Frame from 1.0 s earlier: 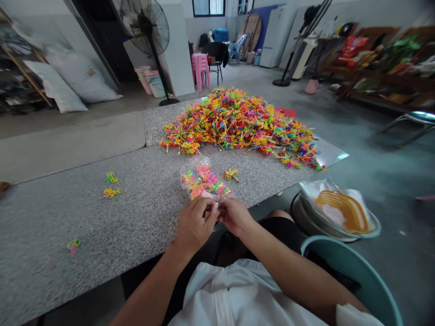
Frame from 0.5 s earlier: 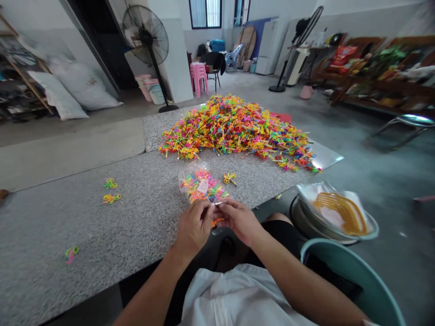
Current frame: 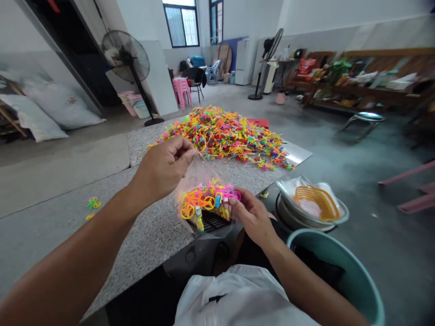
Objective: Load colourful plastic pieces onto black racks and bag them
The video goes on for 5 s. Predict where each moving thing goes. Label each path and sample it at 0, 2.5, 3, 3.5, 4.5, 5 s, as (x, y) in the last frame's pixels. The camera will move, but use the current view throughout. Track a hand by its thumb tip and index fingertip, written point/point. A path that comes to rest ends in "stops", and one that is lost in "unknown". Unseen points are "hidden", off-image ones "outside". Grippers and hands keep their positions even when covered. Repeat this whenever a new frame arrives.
right hand: (228, 201)/(226, 193) outside unknown

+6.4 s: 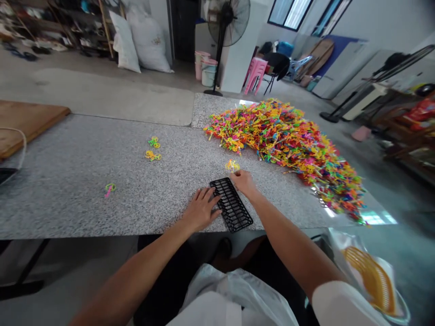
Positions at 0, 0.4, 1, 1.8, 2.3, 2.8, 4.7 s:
yellow plastic piece: (232, 166) (218, 174) (211, 174) stops
orange plastic piece: hidden hidden hidden (238, 164) (228, 167) hidden (222, 168)
left hand: (219, 211)/(220, 198) (220, 212)/(221, 198) (217, 209)/(218, 197) (216, 207)/(217, 195) (216, 207)/(217, 195) (214, 206)/(217, 196) (211, 203)/(214, 194)
right hand: (229, 177)/(230, 180) (213, 181)/(215, 182) (211, 182)/(213, 183) (223, 172)/(225, 174) (221, 175)/(221, 176) unknown

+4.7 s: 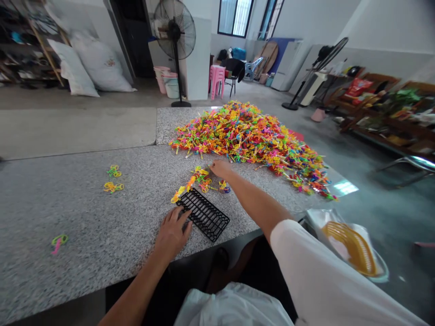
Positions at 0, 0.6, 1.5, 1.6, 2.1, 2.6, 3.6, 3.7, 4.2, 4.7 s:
blue, yellow and red plastic piece: (223, 187) (225, 185) (230, 210) (230, 211) (226, 218) (216, 223) (201, 206) (199, 206) (196, 209) (184, 194)
left hand: (188, 222)/(190, 212) (226, 185)/(221, 185) (236, 213)/(228, 209) (234, 214)/(228, 212) (230, 220)/(224, 220) (220, 225)/(215, 226) (176, 215)/(177, 215) (179, 216)/(180, 213) (189, 217)/(191, 211) (178, 203)/(180, 190)

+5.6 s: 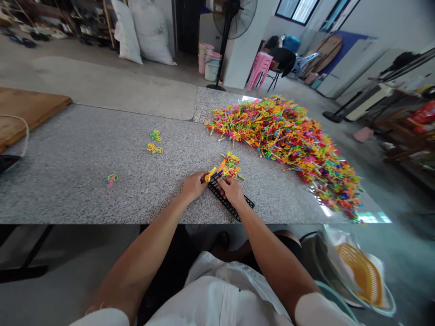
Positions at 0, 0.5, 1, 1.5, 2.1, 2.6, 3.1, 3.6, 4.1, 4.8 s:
black plastic rack: (230, 197) (230, 194) (232, 193) (232, 194) (234, 193) (226, 199) (223, 203) (221, 201) (225, 200) (225, 203)
orange and pink plastic piece: (235, 172) (235, 172) (235, 172) (235, 172) (235, 172) (229, 171) (224, 169) (237, 172) (238, 174) (227, 174)
left hand: (207, 181)/(210, 174) (207, 186)/(206, 172) (218, 186)/(216, 184) (201, 184)/(207, 179) (203, 186)/(209, 183) (203, 185)/(208, 181) (202, 183)/(208, 180) (202, 183)/(206, 180) (203, 185)/(206, 182) (201, 183)/(205, 174)
right hand: (217, 179)/(218, 187) (217, 185)/(219, 191) (218, 194)/(217, 194) (210, 184)/(210, 188) (211, 187)/(210, 187) (227, 172)/(223, 160) (218, 176)/(221, 171) (246, 177)/(243, 175) (229, 180)/(228, 180) (222, 180)/(221, 178)

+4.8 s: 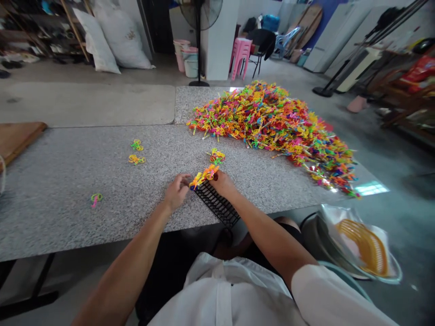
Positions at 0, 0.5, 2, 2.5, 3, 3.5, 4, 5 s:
black plastic rack: (217, 202) (219, 203) (218, 204) (217, 200) (207, 207) (209, 206) (217, 200) (223, 194)
yellow looped plastic piece: (217, 154) (217, 154) (217, 154) (217, 154) (220, 161) (240, 168) (232, 173) (207, 182)
green and red plastic piece: (217, 162) (217, 162) (217, 162) (218, 162) (223, 173) stops
pink and yellow plastic piece: hidden hidden hidden hidden (216, 159) (237, 160) stops
left hand: (188, 186)/(191, 177) (211, 176)/(212, 171) (206, 176)/(205, 160) (190, 182)/(184, 173) (192, 190)/(189, 177) (195, 187)/(191, 173) (195, 189)/(190, 173) (193, 193)/(196, 180)
right hand: (210, 180)/(210, 178) (209, 179)/(210, 178) (208, 178)/(209, 180) (224, 169)/(221, 163) (230, 160)/(223, 154) (245, 169)/(244, 169) (226, 177)/(232, 184) (204, 190)/(201, 194)

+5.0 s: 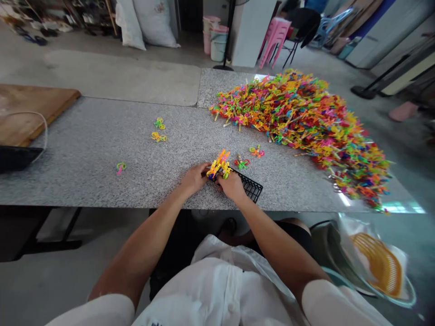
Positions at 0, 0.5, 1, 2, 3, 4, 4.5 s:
black plastic rack: (238, 184) (237, 184) (233, 183) (231, 183) (228, 184) (231, 182) (233, 183)
green and red plastic piece: (241, 163) (241, 163) (240, 162) (250, 157) (232, 157) (226, 158) (226, 158)
pink and yellow plastic piece: (257, 152) (257, 152) (257, 152) (257, 152) (257, 152) (258, 150) (257, 163)
right hand: (219, 177)/(216, 180) (216, 178)/(218, 178) (240, 161)/(235, 160) (249, 167)/(249, 168) (225, 165)/(225, 167) (264, 151)/(258, 147) (249, 171)/(247, 172)

